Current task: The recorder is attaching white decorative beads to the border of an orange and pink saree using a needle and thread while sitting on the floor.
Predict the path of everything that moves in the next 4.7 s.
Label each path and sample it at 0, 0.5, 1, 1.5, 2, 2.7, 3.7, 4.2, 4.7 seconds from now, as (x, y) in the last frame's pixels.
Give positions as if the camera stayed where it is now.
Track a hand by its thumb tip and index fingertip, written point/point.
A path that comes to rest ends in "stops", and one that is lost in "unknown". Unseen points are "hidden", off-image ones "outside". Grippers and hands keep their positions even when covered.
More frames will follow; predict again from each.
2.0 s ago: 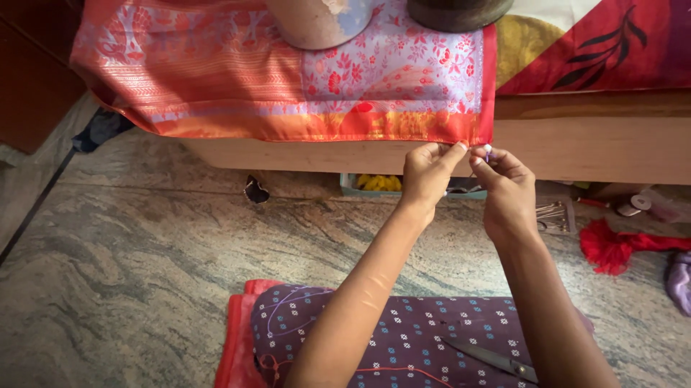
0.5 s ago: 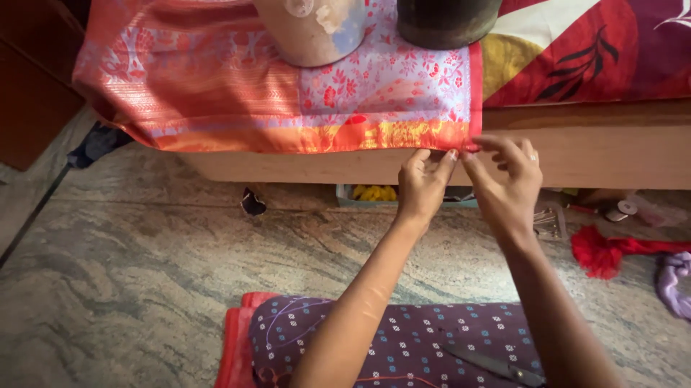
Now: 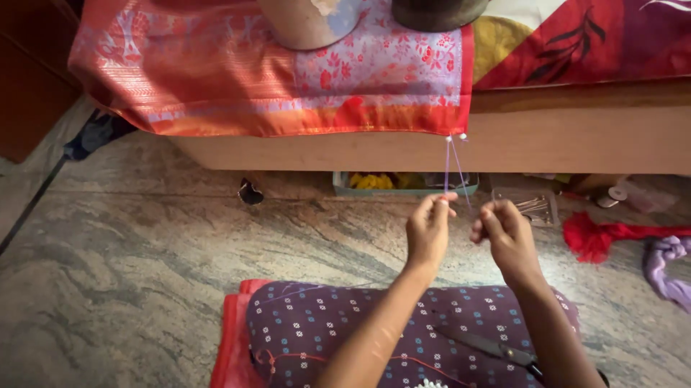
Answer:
needle with purple thread: (466, 196) (522, 196) (498, 202) (450, 157) (515, 163) (562, 195) (571, 209) (503, 179) (453, 177)
white bead: (449, 138) (449, 138) (449, 138) (447, 141) (449, 151) (455, 138) (454, 138) (454, 163) (447, 180)
left hand: (444, 199)/(454, 194) (455, 178)/(466, 175) (450, 163)/(460, 158) (442, 162)/(452, 161) (449, 160)/(455, 156) (454, 146)/(459, 141) (451, 146)/(452, 144) (451, 172)/(449, 172) (443, 187)/(437, 188)
right hand: (486, 212)/(483, 213) (656, 309)/(651, 317) outside (464, 148)/(456, 144) (556, 186)/(553, 187) (663, 259)/(672, 259) (688, 287)/(683, 286) (563, 190)/(563, 182) (469, 165)/(467, 167)

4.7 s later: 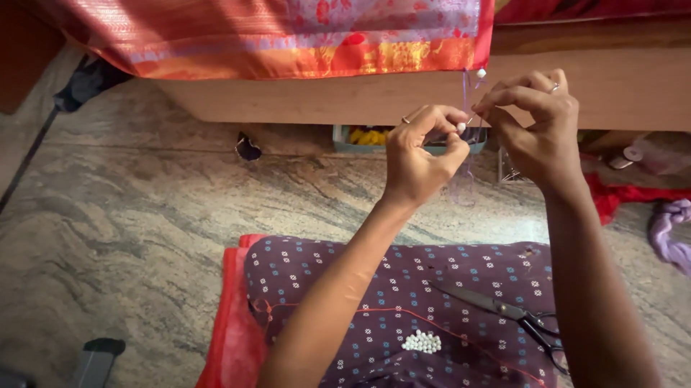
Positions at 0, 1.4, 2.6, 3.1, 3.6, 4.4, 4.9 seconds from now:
needle with purple thread: (469, 124) (480, 171) (464, 139) (452, 170) (464, 120) (470, 104) (477, 96)
white bead: (461, 127) (458, 130) (462, 122) (461, 101) (471, 97) hidden hidden
left hand: (456, 134)/(450, 136) (449, 141)/(451, 138) (453, 150)/(451, 148) (459, 106)/(458, 108) (457, 116)/(459, 118) (469, 67)/(473, 92) (478, 96)/(479, 91)
right hand: (487, 111)/(484, 113) (577, 223)/(579, 218) (474, 152)/(469, 139) (476, 194)/(467, 189) (472, 109)/(469, 105) (485, 118)/(470, 101) (492, 89)/(493, 86)

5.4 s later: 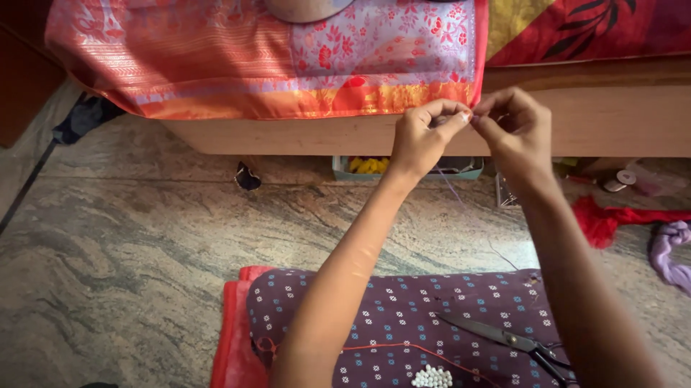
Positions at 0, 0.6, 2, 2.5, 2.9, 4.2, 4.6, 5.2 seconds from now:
needle with purple thread: (462, 127) (450, 136) (458, 128) (472, 117) (474, 116) (449, 134) (442, 140) (449, 142)
left hand: (465, 114)/(467, 116) (440, 136)/(437, 137) (448, 98)/(457, 126) (469, 115)/(470, 110) (468, 108)/(468, 103) (436, 140)/(435, 139) (436, 138)/(431, 147) (446, 147)/(449, 150)
right hand: (476, 119)/(483, 110) (471, 133)/(467, 133) (471, 131)/(467, 125) (482, 109)/(482, 112) (492, 115)/(496, 113) (470, 130)/(470, 130) (471, 124)/(464, 126) (463, 122)/(458, 125)

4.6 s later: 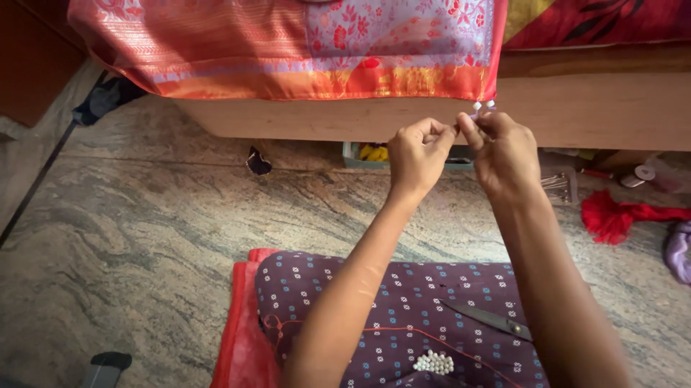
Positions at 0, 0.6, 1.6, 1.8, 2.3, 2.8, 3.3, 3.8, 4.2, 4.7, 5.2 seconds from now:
black-handled tailor scissors: (514, 328) (514, 328) (514, 328) (514, 320) (530, 329) (555, 340) (617, 224) (580, 181) (565, 171) (557, 166) (548, 166)
needle with purple thread: (458, 128) (464, 131) (450, 157) (450, 168) (446, 170) (461, 184) (438, 164) (449, 176) (445, 176) (456, 184) (452, 186)
left hand: (452, 126)/(446, 136) (461, 136)/(464, 139) (442, 107)/(444, 104) (436, 111)/(439, 110) (432, 112)/(434, 112) (430, 110)/(431, 109) (432, 109)/(432, 108) (432, 115)/(433, 114) (433, 115)/(435, 114) stops
right hand: (489, 112)/(481, 114) (480, 111)/(474, 114) (486, 289)/(495, 279) (501, 321)/(508, 317) (507, 339)/(527, 316) (551, 354)/(538, 320) (574, 263)/(569, 211) (550, 223)/(558, 170) (554, 213)/(555, 164) (556, 207)/(558, 163) (547, 211)/(553, 166)

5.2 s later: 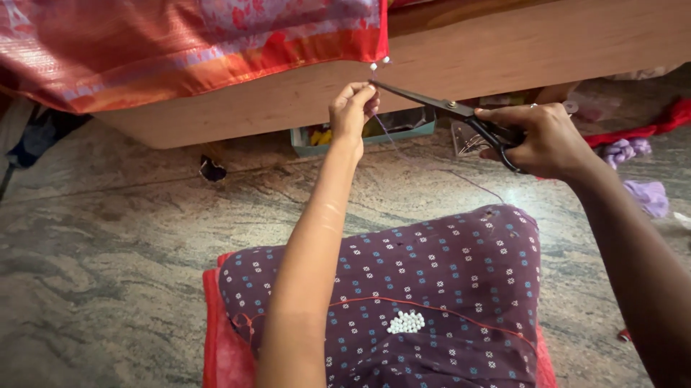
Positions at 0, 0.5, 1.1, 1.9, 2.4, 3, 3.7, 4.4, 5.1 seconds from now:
black-handled tailor scissors: (456, 108) (500, 197) (437, 271) (439, 265) stops
needle with purple thread: (399, 154) (387, 150) (404, 160) (417, 158) (375, 158) (444, 167) (411, 186) (391, 233) (372, 190)
left hand: (370, 87)/(372, 89) (376, 86)/(372, 86) (378, 77)/(375, 78) (396, 75)/(394, 73) (313, 100)/(315, 92) (434, 152)/(434, 149) (252, 205)/(251, 199) (412, 318)/(415, 302) (356, 187)/(360, 177)
right hand: (481, 157)/(479, 113) (497, 222)/(487, 186) (472, 302)/(449, 269) (460, 241)/(443, 232) (439, 167)/(438, 173) (452, 165)/(452, 162) (547, 169)/(543, 171) (462, 180)/(464, 178) (380, 193)/(380, 190)

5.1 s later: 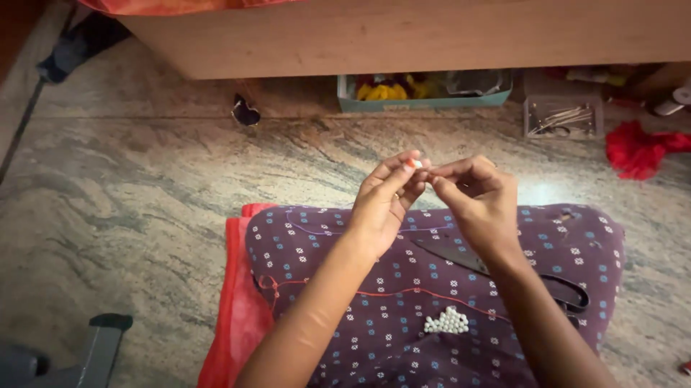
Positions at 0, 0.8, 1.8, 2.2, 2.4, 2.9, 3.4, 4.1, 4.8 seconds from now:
needle with purple thread: (428, 175) (431, 168) (518, 94) (472, 100) (478, 77) (470, 59) (462, 64) (456, 53) (458, 54)
white bead: (418, 164) (431, 165) (502, 93) (455, 95) (444, 110) hidden hidden hidden hidden
left hand: (409, 168)/(414, 157) (426, 162)/(398, 114) (453, 53)/(445, 46) (459, 23)/(438, 45) (466, 35)/(461, 50) (460, 44)/(462, 48) (452, 45)/(455, 56) (452, 38)/(453, 38) (450, 38)/(439, 31)
right hand: (437, 180)/(437, 176) (436, 168)/(436, 146) (594, 84)/(596, 74) (497, 86)/(499, 74) (485, 79)/(485, 69) (476, 66)/(477, 53) (468, 64)/(471, 55) (464, 55)/(462, 51) (461, 58)/(463, 53)

